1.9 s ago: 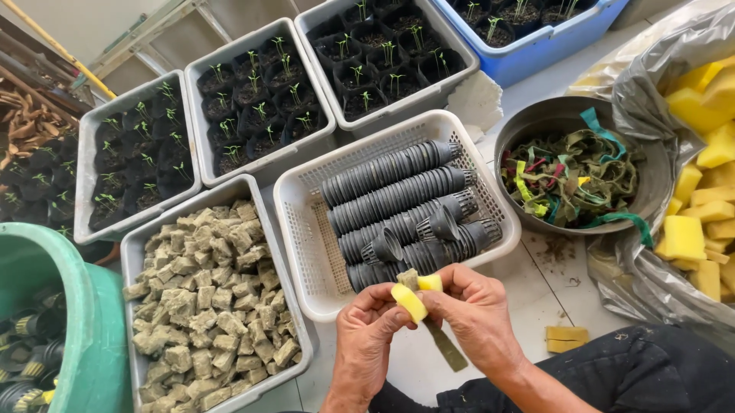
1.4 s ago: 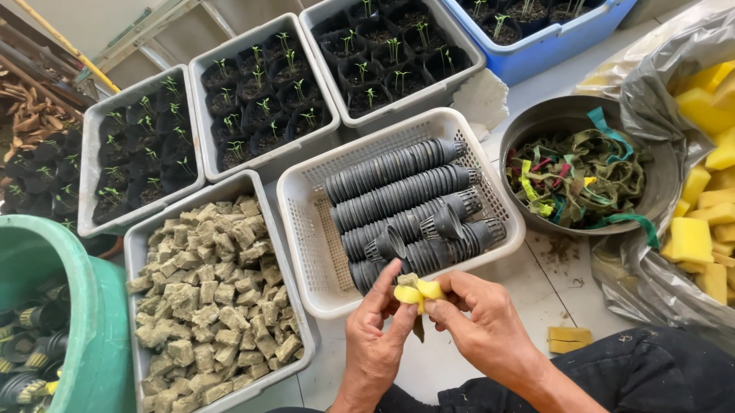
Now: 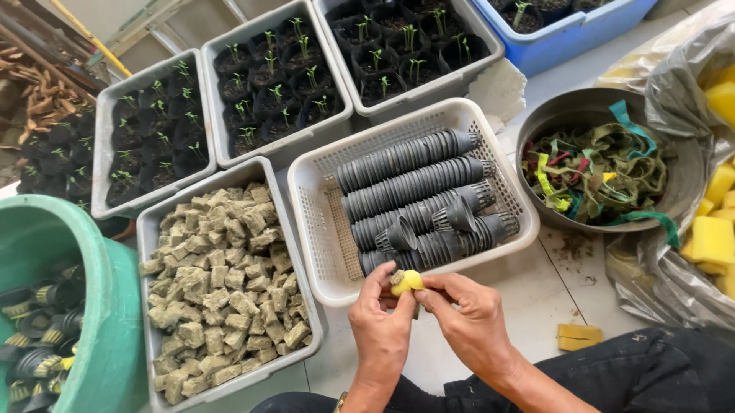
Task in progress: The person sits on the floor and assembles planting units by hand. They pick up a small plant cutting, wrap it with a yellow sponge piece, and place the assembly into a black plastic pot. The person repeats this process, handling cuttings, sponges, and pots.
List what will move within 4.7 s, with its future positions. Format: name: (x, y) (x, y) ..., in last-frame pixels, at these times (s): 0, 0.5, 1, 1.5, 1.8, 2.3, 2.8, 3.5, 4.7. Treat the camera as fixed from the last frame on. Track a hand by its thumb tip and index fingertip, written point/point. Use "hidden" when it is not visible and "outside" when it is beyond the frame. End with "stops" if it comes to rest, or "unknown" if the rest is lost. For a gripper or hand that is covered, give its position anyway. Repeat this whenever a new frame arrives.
yellow sponge wrapped around a growing cube and cloth wick: (405, 282) (405, 284) (408, 281) (412, 284) (453, 255) (511, 282) (467, 368) (467, 383) hidden
small black plastic net pot: (397, 236) (397, 236) (397, 236) (397, 236) (407, 235) (427, 303) (448, 367) (472, 391) (455, 402)
left hand: (406, 288)/(392, 266) (403, 285)/(396, 262) (401, 302)/(389, 262) (413, 297)/(410, 273) (406, 254)/(400, 215) (432, 326)/(408, 272) (454, 396)/(427, 334) outside/(454, 372) outside/(437, 394)
right hand: (422, 294)/(418, 281) (423, 289)/(420, 279) (421, 292)/(423, 274) (421, 296)/(414, 281) (466, 263)/(458, 248) (522, 285)/(512, 264) (484, 379)/(474, 351) (479, 392)/(471, 380) outside

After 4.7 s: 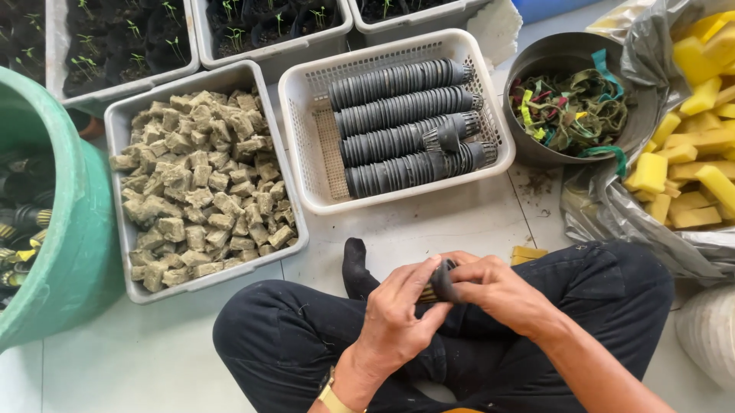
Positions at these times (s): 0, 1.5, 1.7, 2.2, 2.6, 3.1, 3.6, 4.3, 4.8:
yellow sponge wrapped around a growing cube and cloth wick: hidden (433, 279) (438, 280) (436, 286) (442, 280) (443, 260) (437, 264) (431, 266) (424, 268)
small black plastic net pot: (439, 282) (437, 280) (440, 281) (439, 287) (443, 280) (453, 254) (443, 264) (440, 269) (431, 273)
left hand: (442, 306)/(435, 259) (445, 298)/(437, 256) (441, 296)/(439, 260) (437, 303)/(440, 266) (437, 307)/(441, 259) (432, 278)/(427, 261) (414, 270)/(419, 257) (408, 267)/(413, 246) (396, 261)/(409, 248)
right hand: (450, 299)/(449, 302) (452, 301)/(460, 291) (452, 291)/(447, 273) (448, 301)/(447, 289) (452, 311)/(451, 293) (472, 275)/(461, 259) (440, 295)/(446, 275) (452, 295)/(439, 264) (453, 299)/(438, 269)

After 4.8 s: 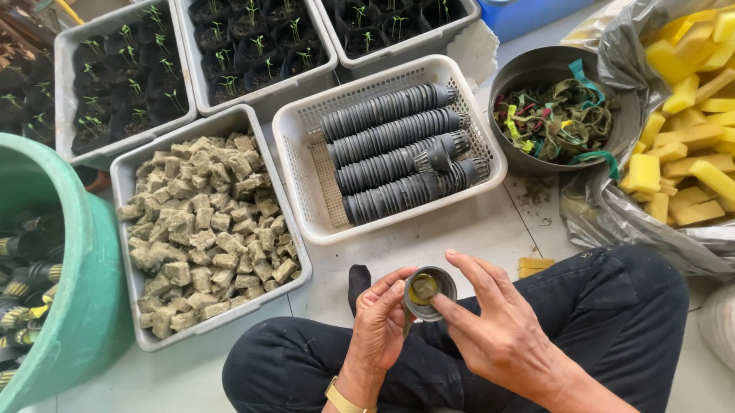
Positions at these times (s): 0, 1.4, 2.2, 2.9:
yellow sponge wrapped around a growing cube and cloth wick: (424, 288) (429, 289) (427, 278) (356, 250)
small black plastic net pot: (430, 293) (433, 292) (428, 275) (341, 249)
left hand: (397, 283)/(409, 268) (431, 303)/(425, 267) (429, 295)/(412, 266) (357, 263)/(357, 248)
right hand: (454, 318)/(434, 289) (437, 325)/(428, 298) (462, 309)/(436, 285) (392, 280)/(387, 270)

